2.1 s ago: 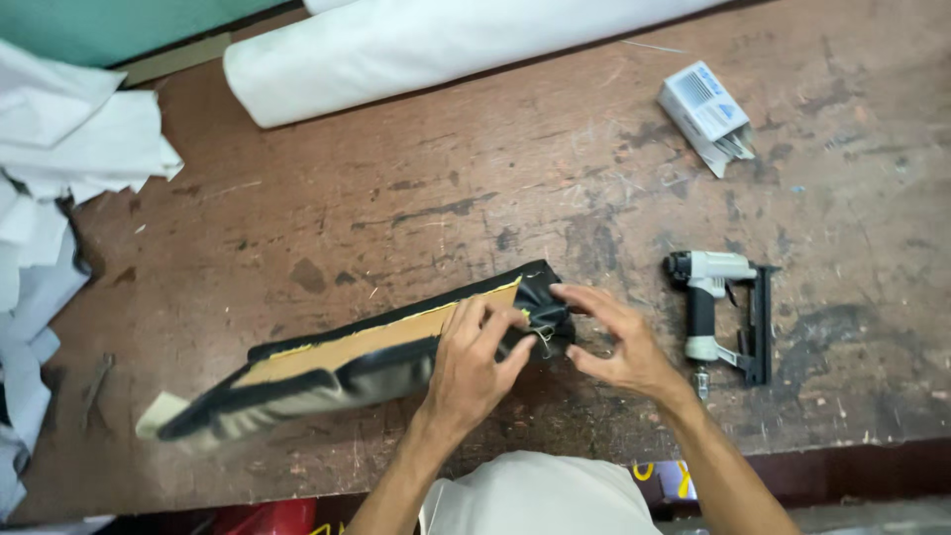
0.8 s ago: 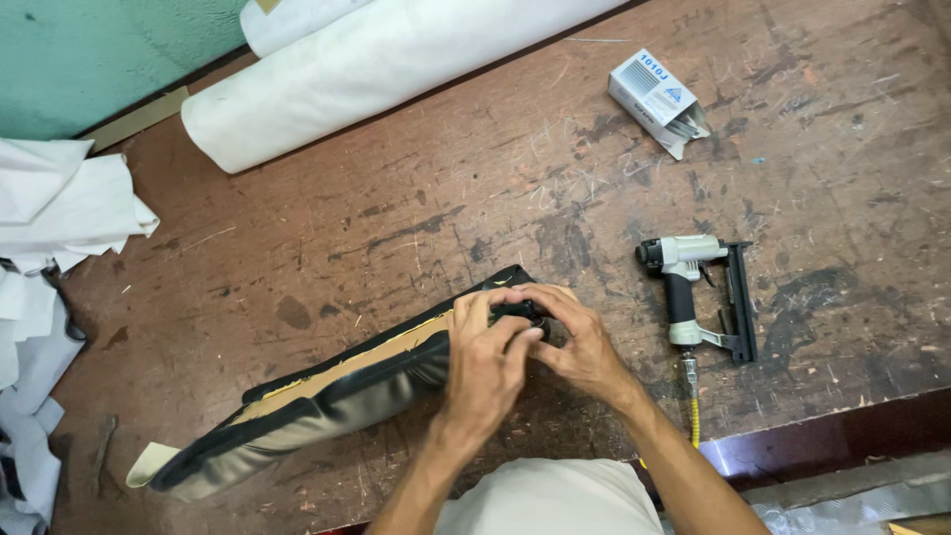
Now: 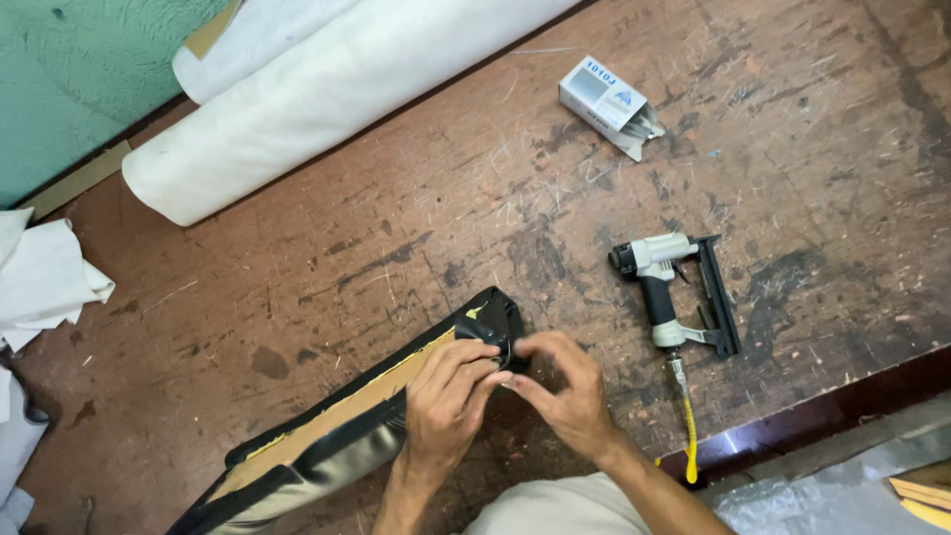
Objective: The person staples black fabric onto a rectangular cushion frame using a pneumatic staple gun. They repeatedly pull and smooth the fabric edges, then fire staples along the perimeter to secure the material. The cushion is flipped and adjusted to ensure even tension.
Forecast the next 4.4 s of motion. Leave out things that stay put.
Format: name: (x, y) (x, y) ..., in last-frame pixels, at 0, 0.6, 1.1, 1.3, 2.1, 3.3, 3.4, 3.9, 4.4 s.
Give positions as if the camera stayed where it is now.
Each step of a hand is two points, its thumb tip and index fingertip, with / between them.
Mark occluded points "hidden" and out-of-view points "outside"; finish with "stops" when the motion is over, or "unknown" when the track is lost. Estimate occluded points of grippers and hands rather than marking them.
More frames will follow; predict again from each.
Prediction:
black upholstered cushion panel with wooden back: (349, 424) (342, 433) (340, 434) (342, 433) (361, 450) (389, 460) (396, 458) (403, 457) (400, 449)
left hand: (500, 373)/(492, 367) (515, 377)/(508, 356) (512, 387)/(510, 370) (516, 381)/(507, 364) (526, 380)/(519, 374) (561, 404)/(554, 406) (563, 402)/(555, 403) (564, 404)/(556, 402) (547, 352)/(539, 345)
right hand: (508, 383)/(516, 357) (524, 376)/(522, 361) (530, 378)/(526, 366) (530, 371)/(524, 359) (535, 414)/(529, 372) (564, 351)/(565, 337) (539, 355)/(551, 342) (521, 362)/(519, 314) (493, 325)/(477, 286)

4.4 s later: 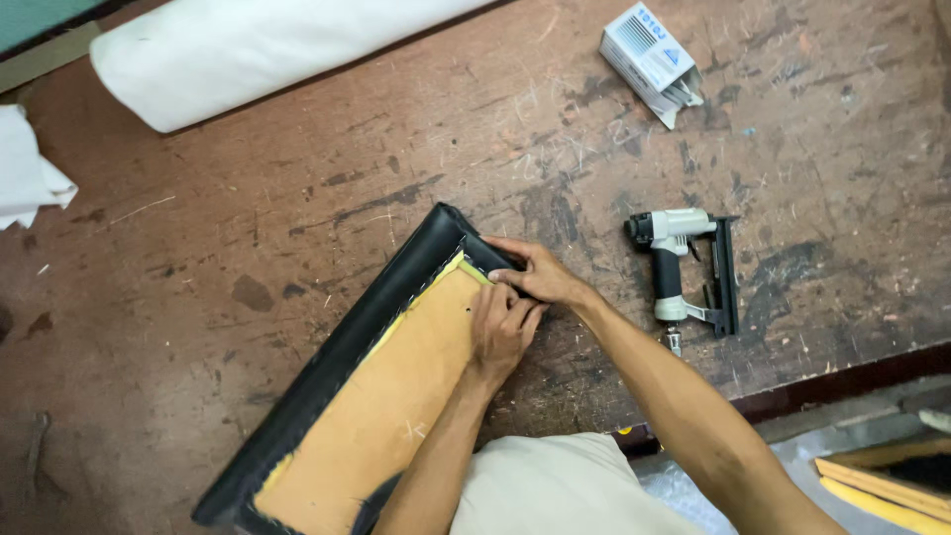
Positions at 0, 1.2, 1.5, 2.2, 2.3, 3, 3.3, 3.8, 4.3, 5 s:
black upholstered cushion panel with wooden back: (379, 389) (388, 399) (389, 401) (397, 421) (398, 425) (390, 408) (389, 407) (400, 415) stops
grey and black pneumatic staple gun: (684, 263) (622, 338) (596, 338) (599, 342) (601, 341) (610, 331) (602, 336) (608, 334) (598, 332) (589, 341)
left hand: (540, 309)/(533, 300) (545, 298)/(513, 284) (548, 297)/(518, 285) (546, 305)/(529, 304) (544, 305)/(530, 305) (527, 313)/(513, 297) (535, 305)/(513, 282) (541, 329)/(528, 319) (533, 323)/(527, 321) (533, 321)/(526, 315)
right hand: (488, 275)/(475, 233) (628, 370)/(632, 332) (615, 364)/(609, 346) (631, 371)/(615, 340) (638, 372)/(616, 338) (635, 365)/(630, 351) (620, 367)/(621, 353) (630, 368)/(630, 353) (630, 363)/(632, 358) (618, 366)/(617, 358)

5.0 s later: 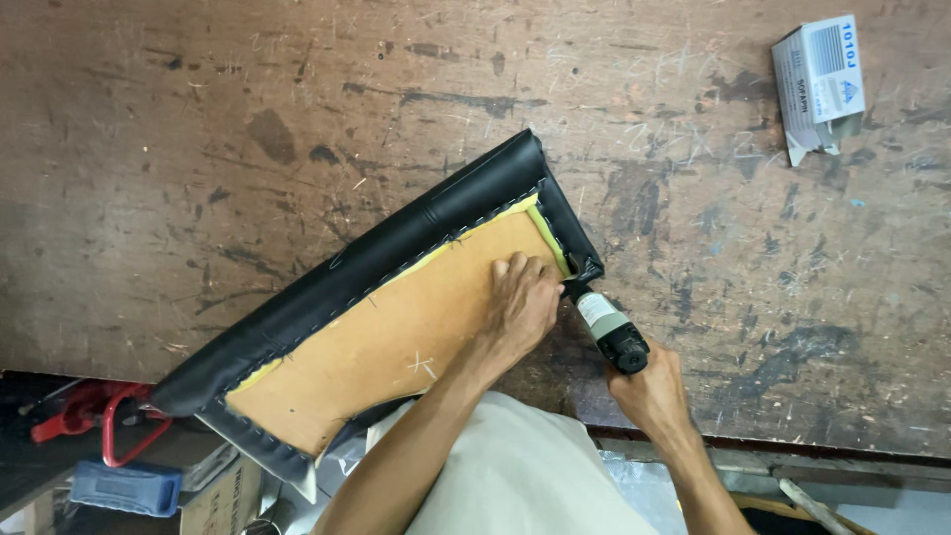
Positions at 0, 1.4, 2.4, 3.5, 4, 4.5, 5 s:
black upholstered cushion panel with wooden back: (389, 322) (380, 287) (397, 304) (400, 305) (399, 300) (401, 302) (406, 306)
grey and black pneumatic staple gun: (612, 331) (646, 349) (597, 308) (594, 325) (580, 318) (577, 327) (575, 327)
left hand: (560, 289)/(553, 280) (499, 259)/(491, 254) (528, 279)/(517, 276) (524, 294)/(532, 285) (519, 287)/(517, 282) (514, 283)/(515, 280) (490, 287)/(490, 286)
right hand: (618, 364)/(619, 355) (623, 376)/(624, 340) (601, 339)/(604, 327) (594, 358)/(599, 341) (586, 352)/(588, 336) (585, 361)/(586, 340) (586, 362)/(587, 342)

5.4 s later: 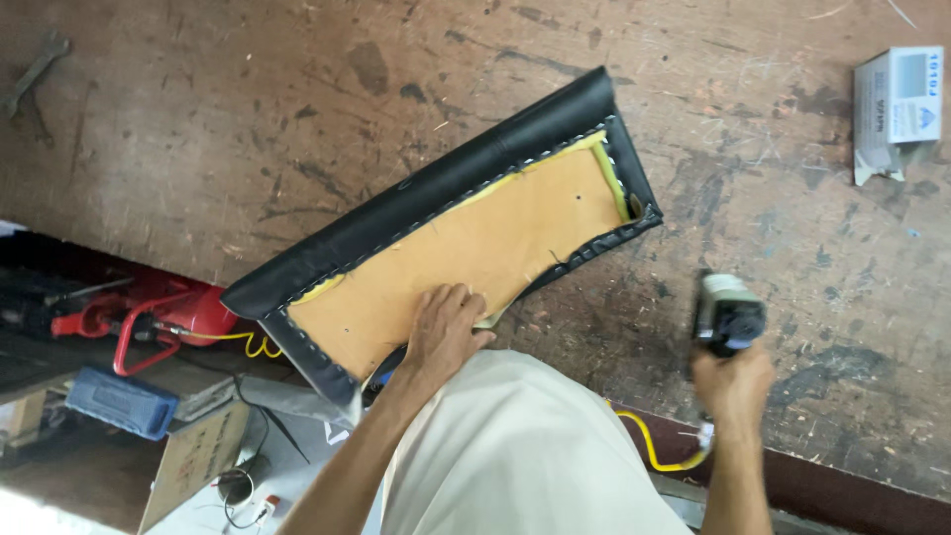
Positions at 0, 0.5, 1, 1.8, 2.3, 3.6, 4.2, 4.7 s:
black upholstered cushion panel with wooden back: (453, 250) (452, 203) (446, 160) (447, 153) (554, 129) (530, 128) (525, 123) (521, 128)
grey and black pneumatic staple gun: (727, 315) (751, 261) (718, 254) (718, 327) stops
left hand: (489, 334)/(481, 312) (452, 269)/(451, 264) (419, 182)/(404, 177) (333, 334)/(318, 269) (526, 317)/(550, 294) (488, 326)/(505, 322) (482, 331)/(488, 319) (467, 312)/(461, 297)
right hand: (707, 352)/(723, 335) (730, 280)/(768, 258) (694, 243)/(756, 221) (433, 224)/(415, 203) (589, 229)/(584, 193) (517, 268)/(510, 270) (495, 273)/(509, 271) (485, 271)/(503, 268)

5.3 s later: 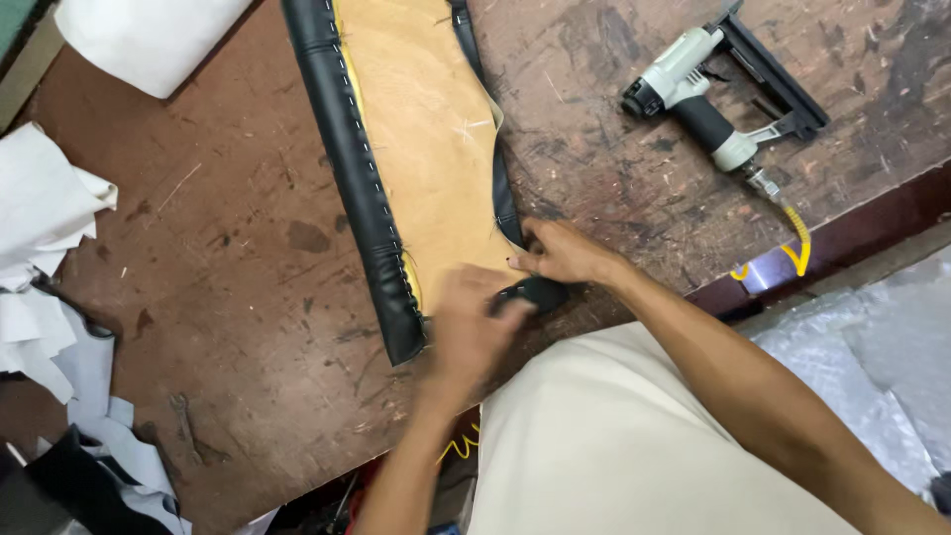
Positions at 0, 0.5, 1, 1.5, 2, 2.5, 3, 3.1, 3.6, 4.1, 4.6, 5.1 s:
black upholstered cushion panel with wooden back: (416, 146) (415, 144) (412, 143) (410, 144) (429, 143) (438, 150) (460, 152) (459, 154) (470, 147) (484, 146) (472, 150) (471, 149)
grey and black pneumatic staple gun: (719, 98) (719, 98) (719, 98) (719, 98) (714, 89) (746, 123) (565, 344) (562, 338) (588, 327) (597, 317) (589, 338) (588, 349)
left hand: (523, 309)/(503, 286) (567, 306)/(568, 289) (535, 294)/(525, 293) (515, 293)/(506, 290) (519, 294)/(497, 287) (518, 294)/(490, 288) (529, 291)/(510, 290) (528, 291)/(510, 292) (540, 292)/(520, 288) (544, 291)/(527, 288) (538, 292)/(519, 287) (536, 289)/(518, 284)
right hand: (508, 264)/(519, 239) (503, 265)/(524, 238) (500, 265)/(523, 245) (504, 270)/(522, 250) (684, 141)/(731, 74) (750, 175)/(765, 148) (607, 369)/(586, 314) (607, 359)/(585, 308) (634, 344)/(602, 299) (643, 330)/(615, 289) (636, 358)/(605, 311) (634, 364)/(600, 314)

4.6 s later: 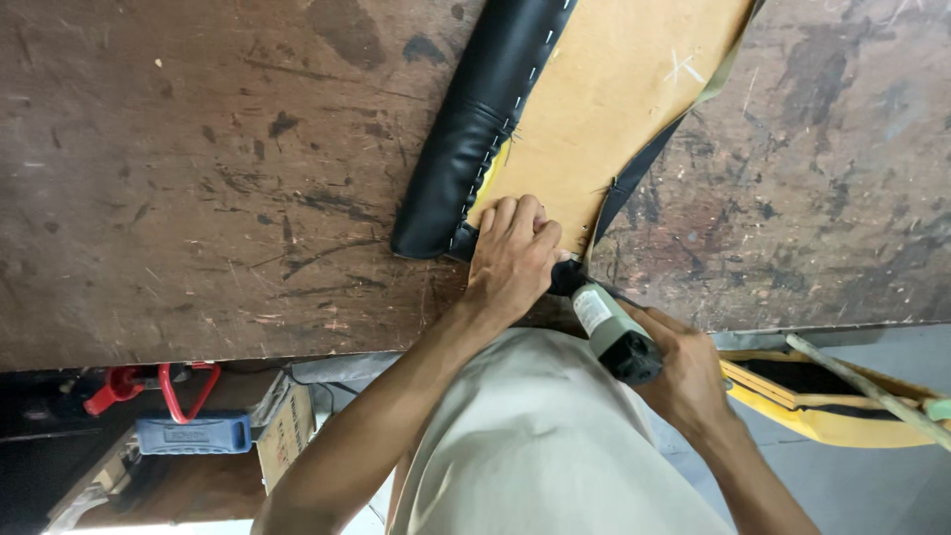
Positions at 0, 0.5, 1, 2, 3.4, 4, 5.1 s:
black upholstered cushion panel with wooden back: (612, 59) (614, 58) (609, 49) outside outside outside outside
grey and black pneumatic staple gun: (615, 333) (612, 343) (643, 341) (860, 167) outside stops
left hand: (564, 255)/(552, 240) (563, 250)/(551, 236) (566, 246)/(550, 232) (542, 276)/(545, 263) (457, 239)/(435, 233) (443, 231)/(429, 233) (455, 226)/(443, 243)
right hand: (619, 360)/(616, 307) (613, 363)/(612, 308) (639, 362)/(651, 319) (762, 141)/(836, 104) (438, 238)/(413, 226) (435, 227)/(416, 212) (448, 220)/(434, 207)

